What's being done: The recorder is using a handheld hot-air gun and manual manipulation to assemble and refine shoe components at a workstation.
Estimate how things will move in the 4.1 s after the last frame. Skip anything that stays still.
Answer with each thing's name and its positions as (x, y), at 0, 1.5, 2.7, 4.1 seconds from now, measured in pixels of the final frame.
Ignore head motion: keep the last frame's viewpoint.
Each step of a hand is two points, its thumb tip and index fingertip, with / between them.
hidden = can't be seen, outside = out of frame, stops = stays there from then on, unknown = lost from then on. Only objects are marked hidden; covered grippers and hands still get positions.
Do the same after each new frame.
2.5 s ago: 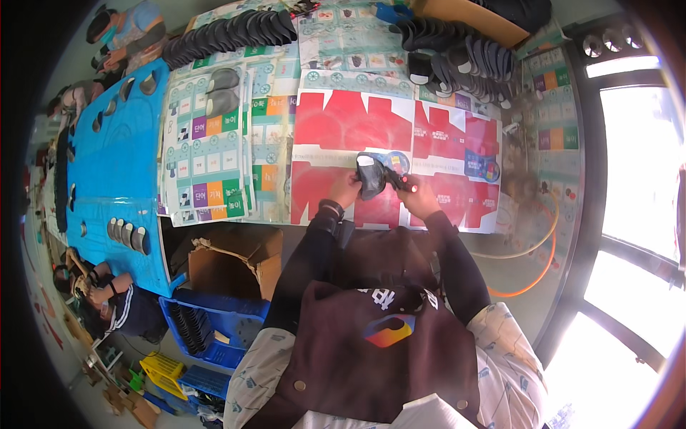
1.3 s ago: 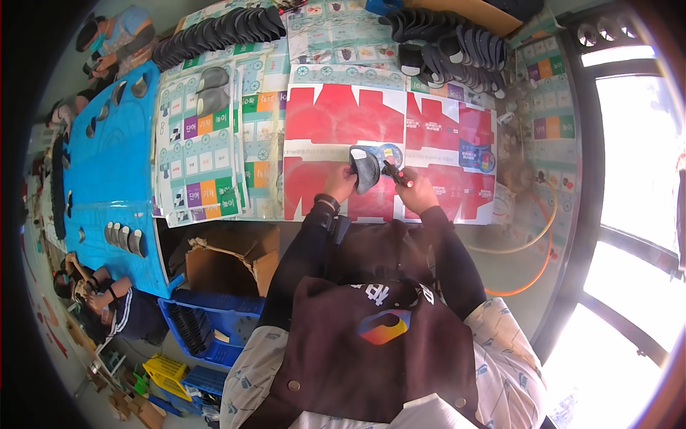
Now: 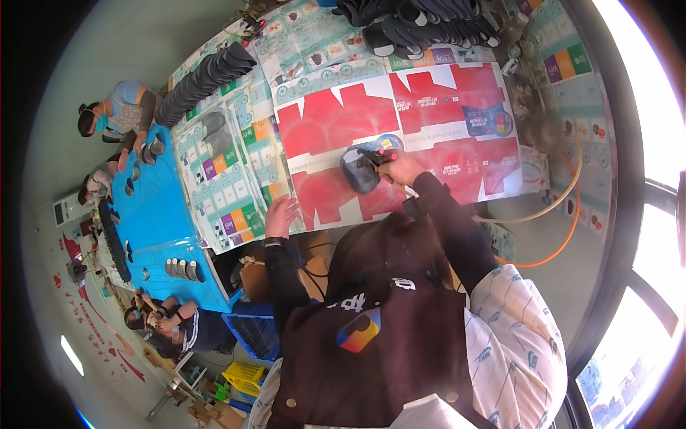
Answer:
black handheld air gun: (377, 159) (397, 162) (422, 168) (484, 171)
dark gray shoe piece with white patch: (360, 172) (359, 169) (236, 163) (225, 166)
dark gray shoe piece with white patch: (378, 40) (378, 40) (378, 40) (356, 191)
left hand: (284, 200)/(287, 195) (344, 174)/(341, 180) (247, 175)/(243, 174) (357, 172)/(360, 170)
right hand: (380, 171)/(385, 174) (401, 178)/(402, 170) (424, 183)/(418, 172) (488, 187)/(481, 176)

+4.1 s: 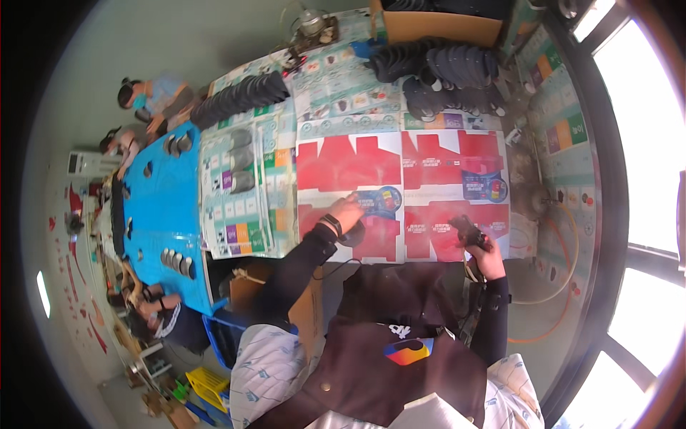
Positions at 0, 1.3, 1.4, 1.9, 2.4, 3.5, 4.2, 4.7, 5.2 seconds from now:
black handheld air gun: (468, 232) (347, 225) (349, 220) (350, 225) (354, 226) (356, 234) (359, 240) (349, 231) (339, 217)
dark gray shoe piece with white patch: (350, 231) (336, 225) (335, 225) (331, 225) (329, 226) (334, 225) (330, 226) stops
left hand: (356, 215)/(359, 214) (337, 225)/(333, 218) (335, 225)/(334, 219) (332, 231)/(332, 218) (333, 234)/(334, 219) (333, 230)/(333, 221) (340, 226)/(334, 219) (331, 223)/(326, 218) (303, 236)/(303, 232)
right hand: (469, 246)/(465, 235) (347, 233)/(352, 226) (350, 230)/(354, 224) (352, 231)/(356, 226) (357, 232)/(360, 230) (355, 246)/(357, 237) (364, 246)/(366, 242) (347, 242)/(351, 235) (340, 227)/(344, 225)

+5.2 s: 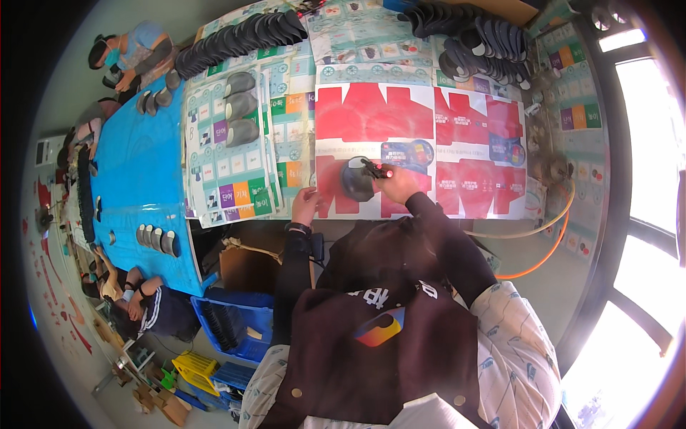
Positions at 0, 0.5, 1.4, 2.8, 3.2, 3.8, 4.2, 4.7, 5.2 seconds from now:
black handheld air gun: (375, 169) (371, 175) (374, 188) (438, 178) (462, 176) (502, 190) (500, 179) (449, 173) (391, 169)
dark gray shoe piece with white patch: (357, 179) (357, 179) (357, 179) (247, 160) stops
dark gray shoe piece with white patch: hidden hidden hidden hidden hidden (473, 57) (378, 120) (344, 203) (354, 155)
left hand: (318, 193)/(316, 188) (316, 190)/(315, 187) (325, 181)/(325, 179) (249, 172)/(245, 173) (262, 168)/(262, 171) (446, 52)/(447, 50) (345, 126)/(336, 119) (326, 204)/(322, 198) (349, 150)/(346, 147)
right hand: (379, 180)/(379, 178) (374, 184)/(374, 177) (374, 194)/(373, 189) (440, 192)/(435, 185) (460, 192)/(459, 183) (501, 201)/(500, 190) (499, 191)/(495, 183) (450, 186)/(447, 175) (395, 184)/(396, 175)

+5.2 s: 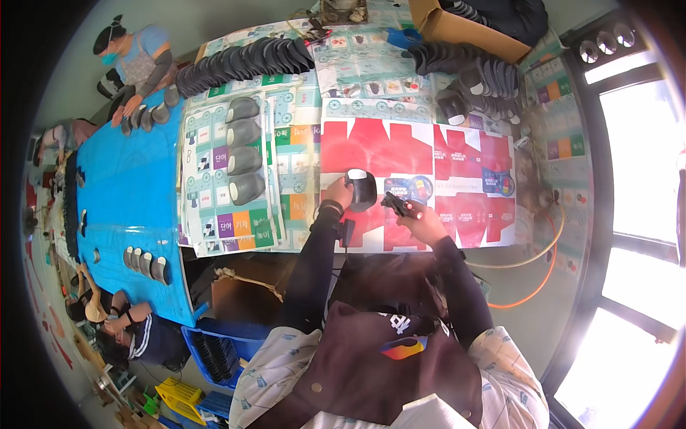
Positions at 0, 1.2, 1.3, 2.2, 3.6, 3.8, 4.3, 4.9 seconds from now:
black handheld air gun: (398, 205) (392, 192) (391, 194) (388, 203) (380, 181) (384, 179) (381, 182) (380, 198)
left hand: (351, 184)/(347, 181) (355, 190)/(352, 185) (355, 190)/(353, 185) (353, 191)/(350, 185) (317, 198)/(316, 196) (302, 203)/(302, 202) (305, 196)/(308, 196) (328, 190)/(327, 193)
right hand: (402, 219)/(403, 211) (394, 197)/(395, 193) (393, 200)/(395, 195) (390, 209)/(392, 204) (381, 192)/(384, 197) (384, 189)/(389, 197) (384, 194)/(383, 194) (383, 206)/(381, 205)

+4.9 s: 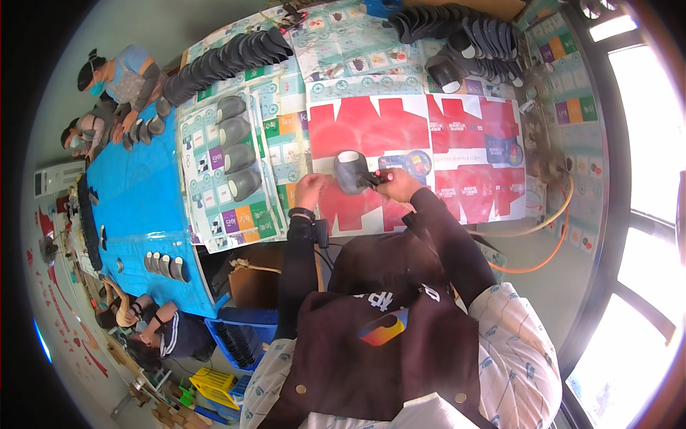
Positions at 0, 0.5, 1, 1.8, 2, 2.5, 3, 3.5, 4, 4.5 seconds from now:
black handheld air gun: (374, 179) (434, 177) (429, 180) (462, 188) (483, 189) (517, 208) (494, 175) (447, 168) (436, 172) (443, 172)
dark gray shoe piece with white patch: (350, 172) (354, 173) (268, 224) (250, 212) stops
dark gray shoe piece with white patch: (445, 76) (445, 76) (445, 76) (445, 76) (445, 76) (432, 79) (397, 163) (404, 171) (414, 175) (418, 175)
left hand: (322, 175)/(323, 177) (356, 174)/(350, 175) (262, 233)/(259, 226) (327, 185)/(325, 179) (396, 126)/(386, 118) (408, 81)/(401, 78) (407, 178)/(416, 169) (393, 177)/(382, 174) (403, 183)/(395, 174) (406, 188)/(403, 177)
right hand: (377, 188)/(376, 186) (432, 192)/(430, 187) (433, 192)/(428, 186) (460, 203)/(458, 193) (481, 203)/(480, 195) (516, 219)/(514, 211) (496, 189)/(490, 178) (450, 182)/(449, 173) (441, 180)/(441, 176) (447, 182)/(447, 177)

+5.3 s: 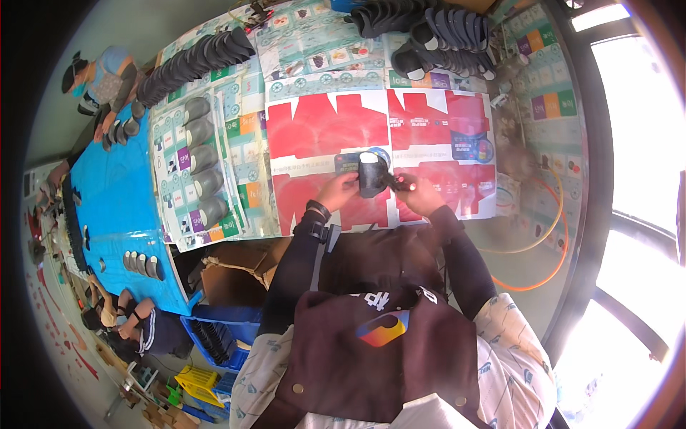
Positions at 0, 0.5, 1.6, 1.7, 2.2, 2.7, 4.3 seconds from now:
black handheld air gun: (399, 183) (393, 191) (392, 169) (392, 164) (383, 170) (392, 180) (424, 161)
dark gray shoe piece with white patch: (372, 175) (372, 175) (371, 175) (370, 174) (370, 175) (370, 175) (230, 160)
left hand: (358, 186)/(357, 174) (358, 187)/(358, 175) (355, 171)/(347, 167) (347, 172)/(339, 168) (305, 180)/(307, 178) (320, 179)/(320, 177) (226, 179)/(223, 168)
right hand: (398, 190)/(397, 185) (397, 199)/(397, 193) (392, 179)/(393, 177) (394, 175)/(392, 168) (391, 182)/(389, 181) (397, 188)/(392, 184) (426, 172)/(420, 163)

